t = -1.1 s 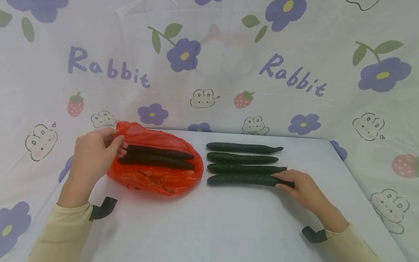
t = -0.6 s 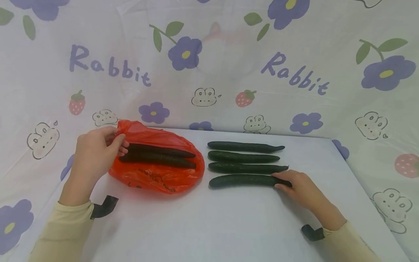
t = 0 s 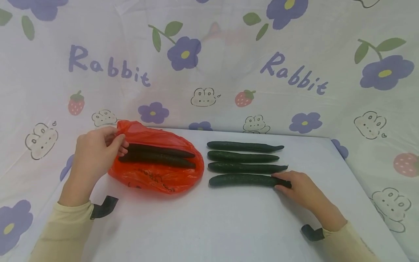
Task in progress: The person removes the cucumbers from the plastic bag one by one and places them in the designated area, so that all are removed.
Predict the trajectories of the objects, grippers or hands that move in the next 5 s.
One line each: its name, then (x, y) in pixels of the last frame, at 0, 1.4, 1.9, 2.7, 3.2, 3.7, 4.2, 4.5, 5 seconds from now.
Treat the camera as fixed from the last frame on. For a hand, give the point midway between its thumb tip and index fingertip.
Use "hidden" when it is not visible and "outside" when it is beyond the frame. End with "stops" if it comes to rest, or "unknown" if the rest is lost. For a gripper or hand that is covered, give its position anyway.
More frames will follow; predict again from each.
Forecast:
green cucumber: (250, 179) (261, 177) stops
right hand: (272, 177) (260, 157) (245, 149) (218, 144) (204, 144) (194, 146) (188, 149) (185, 152) (183, 155)

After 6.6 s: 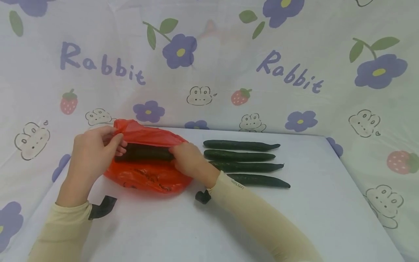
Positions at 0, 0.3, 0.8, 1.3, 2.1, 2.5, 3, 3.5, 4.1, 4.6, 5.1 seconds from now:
green cucumber: (153, 154) (154, 151) (156, 150) (160, 150) (167, 150) (174, 150) (184, 150) (201, 152) (217, 156) (234, 164) (245, 175)
right hand: (179, 156) (179, 152) (180, 149) (189, 150) (198, 152) (205, 152) (216, 151) (230, 154) (245, 158) (261, 163) (270, 174)

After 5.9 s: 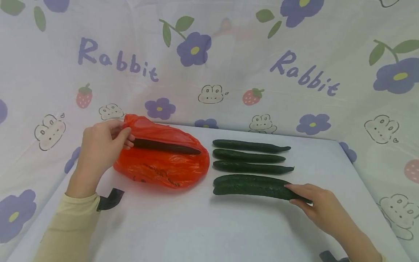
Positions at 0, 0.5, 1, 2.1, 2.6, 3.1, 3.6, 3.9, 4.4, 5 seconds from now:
right hand: (284, 189) (285, 192) (281, 193) (282, 194) (280, 178) (267, 162) (255, 152) (243, 149) (232, 146) (226, 141)

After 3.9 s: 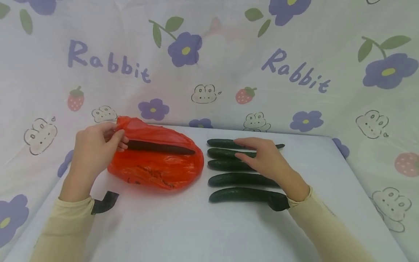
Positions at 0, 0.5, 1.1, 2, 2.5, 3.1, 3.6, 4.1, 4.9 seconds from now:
right hand: (237, 148) (226, 144) (220, 140) (203, 138) (198, 140) (188, 142) (183, 146) (183, 149) (187, 147)

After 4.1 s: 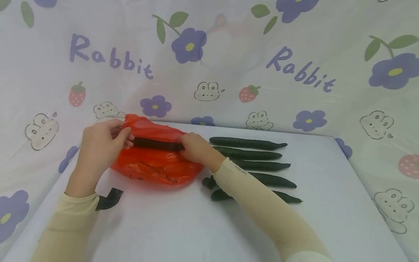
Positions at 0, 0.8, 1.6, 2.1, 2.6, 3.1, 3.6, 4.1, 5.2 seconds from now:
green cucumber: (161, 145) (161, 144) (163, 139) (166, 140) (173, 140) (186, 139) (200, 145) (214, 154) (244, 193)
right hand: (185, 147) (189, 145) (188, 141) (192, 140) (202, 141) (219, 143) (233, 147) (250, 155) (277, 189)

